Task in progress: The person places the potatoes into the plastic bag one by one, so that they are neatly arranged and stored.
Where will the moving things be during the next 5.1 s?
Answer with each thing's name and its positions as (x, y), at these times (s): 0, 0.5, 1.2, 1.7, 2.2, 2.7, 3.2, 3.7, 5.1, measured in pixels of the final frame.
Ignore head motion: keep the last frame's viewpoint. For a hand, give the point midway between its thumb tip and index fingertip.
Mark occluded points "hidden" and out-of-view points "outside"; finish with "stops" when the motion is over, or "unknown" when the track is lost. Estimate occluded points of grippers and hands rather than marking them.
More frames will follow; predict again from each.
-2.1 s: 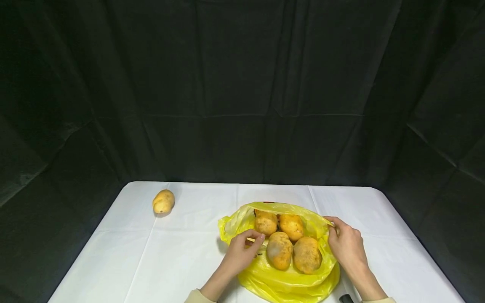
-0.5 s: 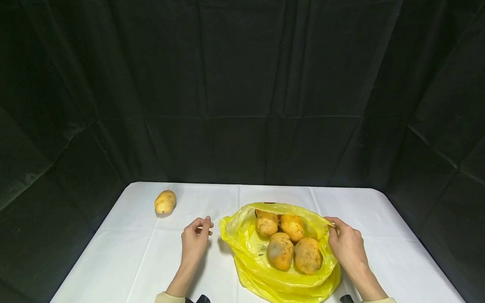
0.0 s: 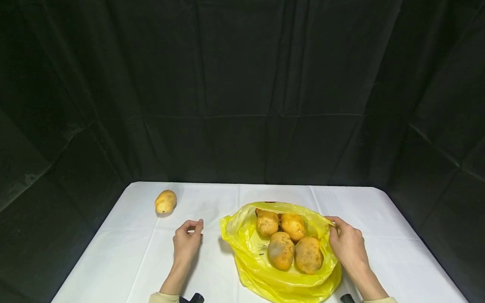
left hand: (213, 220) (205, 220) (188, 220) (179, 218) (173, 214) (166, 207) (166, 202) (166, 198) (174, 197)

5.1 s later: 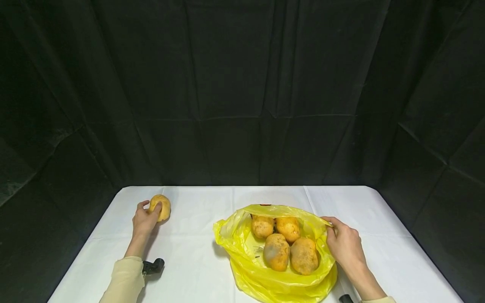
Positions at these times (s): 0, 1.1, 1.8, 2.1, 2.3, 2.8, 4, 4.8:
yellow-brown potato: (160, 208) (163, 213) (172, 217) (176, 220) (179, 221) (189, 225) (216, 235) (225, 235)
left hand: (167, 201) (170, 205) (180, 208) (184, 210) (186, 211) (197, 213) (223, 221) (231, 222)

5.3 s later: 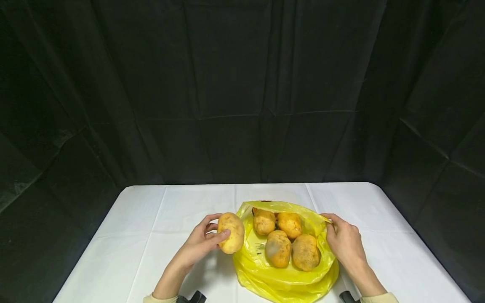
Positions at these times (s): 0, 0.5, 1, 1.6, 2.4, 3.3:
yellow-brown potato: (230, 233) (239, 237) (250, 239) (251, 240) (253, 245) (253, 246)
left hand: (237, 220) (245, 222) (255, 225) (258, 226) (259, 230) (259, 232)

